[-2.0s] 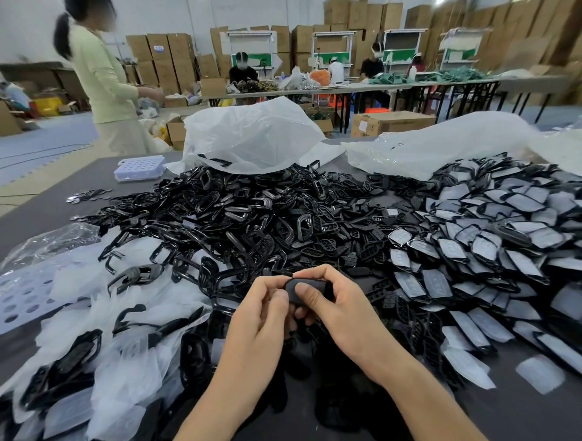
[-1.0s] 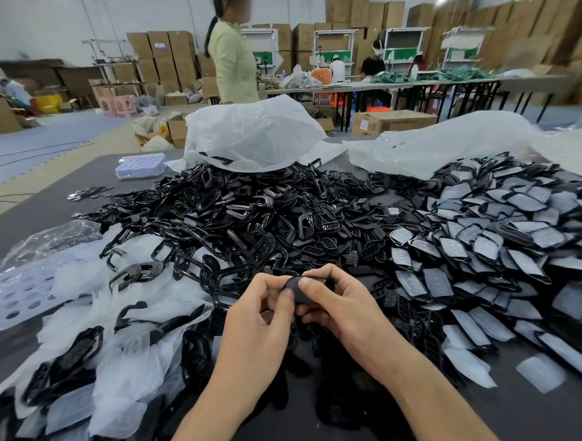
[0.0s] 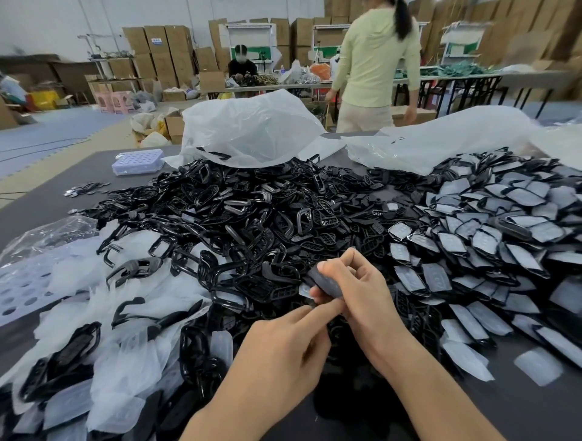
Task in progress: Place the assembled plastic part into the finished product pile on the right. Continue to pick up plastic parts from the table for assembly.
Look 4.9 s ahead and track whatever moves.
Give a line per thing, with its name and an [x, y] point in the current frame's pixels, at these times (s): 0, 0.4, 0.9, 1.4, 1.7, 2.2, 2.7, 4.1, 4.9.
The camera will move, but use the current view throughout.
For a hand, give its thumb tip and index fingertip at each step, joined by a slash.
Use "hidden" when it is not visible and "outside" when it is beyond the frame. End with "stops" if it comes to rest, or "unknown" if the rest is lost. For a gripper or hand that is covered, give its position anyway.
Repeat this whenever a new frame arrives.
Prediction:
black plastic key fob shell with pad: [326, 281] [317, 286] [290, 282] [435, 223] hidden hidden hidden hidden hidden
black plastic button panel: hidden hidden hidden hidden hidden hidden hidden [358, 254] [293, 277]
left hand: [322, 327]/[351, 299] [291, 282]/[296, 267] [272, 278]/[278, 277] [291, 298]/[297, 283] [317, 336]/[313, 304] [291, 317]/[292, 291] [283, 282]/[282, 277] [264, 271]/[269, 269] [275, 274]/[273, 275]
right hand: [315, 267]/[340, 279] [304, 270]/[325, 282] [298, 280]/[294, 274] [434, 222]/[449, 224] [355, 243]/[368, 213] [305, 298]/[295, 268] [291, 309]/[280, 267] [358, 241]/[351, 222] [294, 272]/[273, 265]

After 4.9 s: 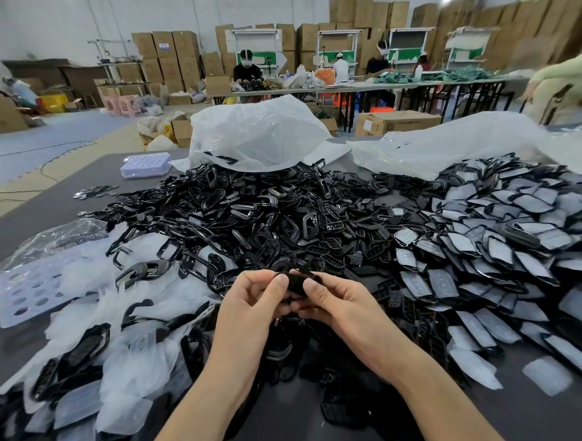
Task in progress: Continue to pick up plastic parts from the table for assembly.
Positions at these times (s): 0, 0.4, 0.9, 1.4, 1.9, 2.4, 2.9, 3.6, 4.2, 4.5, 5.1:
black plastic button panel: [302, 282] [296, 293] [299, 299] [301, 300] [307, 293] [363, 256] [337, 257] [322, 263] [340, 262] [317, 274] [300, 285]
glossy black plastic frame: [289, 281] [284, 291] [290, 300] [292, 301] [301, 293] hidden hidden hidden hidden hidden hidden
translucent silicone pad: hidden hidden hidden hidden hidden [322, 303] [314, 286] [303, 292] [319, 301] [311, 294] [294, 285]
left hand: [284, 279]/[282, 279] [288, 285]/[287, 261] [296, 294]/[298, 273] [294, 295]/[298, 281] [286, 291]/[289, 289] [326, 328]/[328, 321] [299, 290]/[311, 285] [301, 284]/[316, 289] [311, 297]/[322, 285] [297, 291]/[305, 284] [280, 280]/[275, 272]
right hand: [304, 277]/[282, 270] [303, 280]/[284, 294] [306, 278]/[286, 295] [304, 281]/[285, 295] [297, 295]/[289, 290] [367, 254]/[363, 248] [339, 262]/[333, 252] [328, 264]/[318, 256] [339, 263]/[342, 250] [315, 279]/[312, 263] [308, 270]/[291, 266]

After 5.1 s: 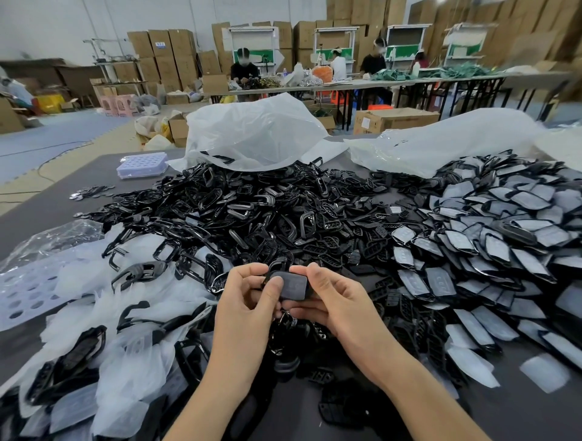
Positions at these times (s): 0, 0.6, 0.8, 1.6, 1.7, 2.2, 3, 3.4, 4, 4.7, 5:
black plastic button panel: [296, 285] [304, 285] [306, 285] [322, 279] [324, 276] [322, 276] [313, 286] [304, 282] [315, 289] [328, 288] [331, 287]
translucent silicone pad: [290, 286] [299, 285] [301, 285] [318, 277] [320, 274] [316, 274] [309, 284] [300, 282] [312, 285] [327, 288] [329, 286]
left hand: [276, 280]/[271, 272] [280, 289]/[306, 275] [278, 292]/[303, 269] [280, 292]/[301, 274] [289, 293]/[309, 273] [284, 299]/[301, 282] [295, 290]/[302, 283] [284, 285]/[292, 282] [297, 290]/[308, 282] [326, 331]/[350, 307] [317, 322]/[339, 296]
right hand: [304, 270]/[286, 266] [295, 287]/[291, 272] [296, 284]/[298, 269] [312, 278]/[309, 268] [314, 276]/[313, 265] [312, 274]/[314, 266] [302, 287]/[296, 277] [310, 275]/[296, 271] [300, 285]/[303, 280] [316, 275]/[335, 286] [318, 273]/[336, 283]

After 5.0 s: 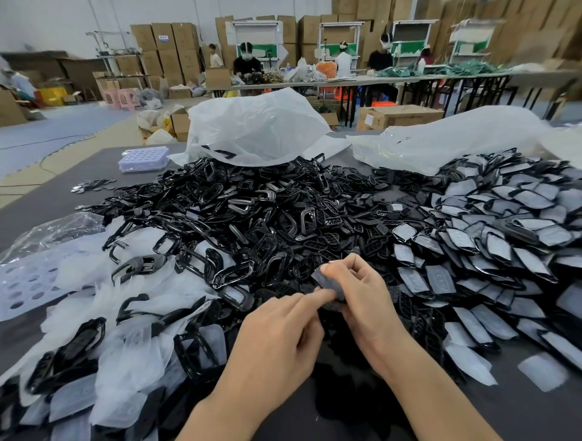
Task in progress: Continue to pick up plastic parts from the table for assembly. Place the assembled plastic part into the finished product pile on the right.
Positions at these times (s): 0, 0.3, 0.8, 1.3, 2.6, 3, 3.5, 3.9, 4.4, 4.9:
black plastic button panel: [329, 283] [316, 291] [306, 281] [299, 277] [299, 277] hidden hidden hidden hidden hidden
translucent silicone pad: [327, 282] [315, 292] [305, 285] [295, 278] [298, 277] hidden hidden hidden hidden hidden
left hand: [315, 317]/[337, 292] [286, 298]/[301, 281] [295, 283]/[302, 276] [283, 280]/[295, 276] [274, 282]/[284, 262] [294, 300]/[300, 267] [266, 299]/[237, 273] [264, 295]/[265, 273] [275, 289]/[275, 271] [252, 274]/[245, 291]
right hand: [317, 269]/[335, 279] [307, 277]/[318, 282] [294, 275]/[293, 274] [306, 270]/[293, 265] [313, 272]/[306, 273] [473, 218]/[522, 202] [292, 281]/[291, 258] [298, 268]/[290, 251] [293, 273]/[285, 268] [303, 262]/[291, 266]

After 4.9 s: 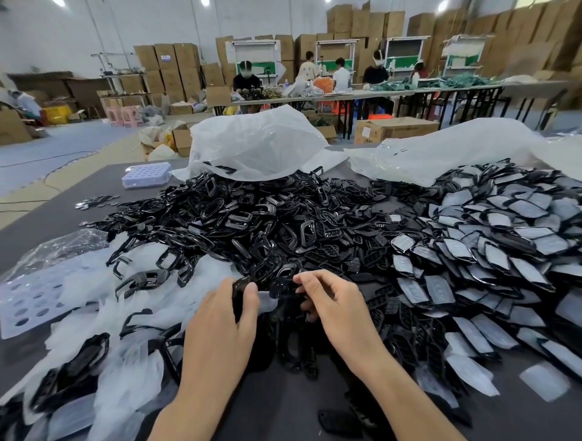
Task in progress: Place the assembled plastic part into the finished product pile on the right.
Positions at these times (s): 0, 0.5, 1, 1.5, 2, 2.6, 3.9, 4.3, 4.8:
black plastic button panel: [285, 289] [343, 279] [337, 272] [331, 270] [306, 277] [301, 287] [295, 280] [311, 271] [315, 266]
left hand: [253, 286]/[247, 303] [275, 306]/[278, 289] [296, 327]/[301, 322] [307, 333]/[303, 332] [268, 285]/[283, 275] [272, 290]/[273, 285] [283, 299]/[279, 286] [281, 312]/[292, 312] [278, 304]/[291, 281]
right hand: [303, 274]/[291, 279] [335, 255]/[335, 240] [342, 259]/[322, 254] [339, 260]/[319, 255] [319, 265]/[299, 264] [317, 260]/[289, 266] [298, 276]/[290, 267] [310, 268]/[304, 257] [312, 268]/[311, 258]

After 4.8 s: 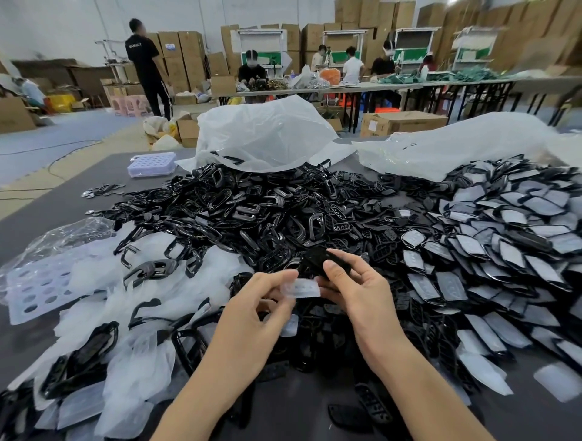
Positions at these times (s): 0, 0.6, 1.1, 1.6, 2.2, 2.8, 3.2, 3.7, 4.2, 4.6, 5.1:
black plastic button panel: [326, 260] [304, 280] [302, 284] [302, 287] [309, 288] [302, 285] [310, 290] [312, 300] [324, 287] [322, 288] [298, 280]
translucent silicone pad: [301, 288] [291, 289] [291, 287] [295, 288] [304, 287] [296, 285] [303, 292] [312, 302] [324, 287] [321, 288] [294, 281]
left hand: [289, 298]/[303, 276] [280, 286]/[281, 285] [282, 290]/[282, 282] [283, 291]/[294, 275] [279, 289]/[297, 274] [283, 286]/[295, 282] [285, 291]/[302, 276] [294, 286]/[310, 276] [331, 350]/[353, 343] [299, 297]/[309, 283] [281, 285]/[286, 284]
right hand: [323, 263]/[323, 252] [292, 281]/[297, 275] [295, 278]/[292, 271] [296, 275]/[299, 280] [294, 285]/[294, 278] [300, 279]/[295, 273] [295, 285]/[296, 280] [299, 286]/[310, 288] [315, 270]/[338, 279] [309, 270]/[329, 280] [299, 274]/[293, 269]

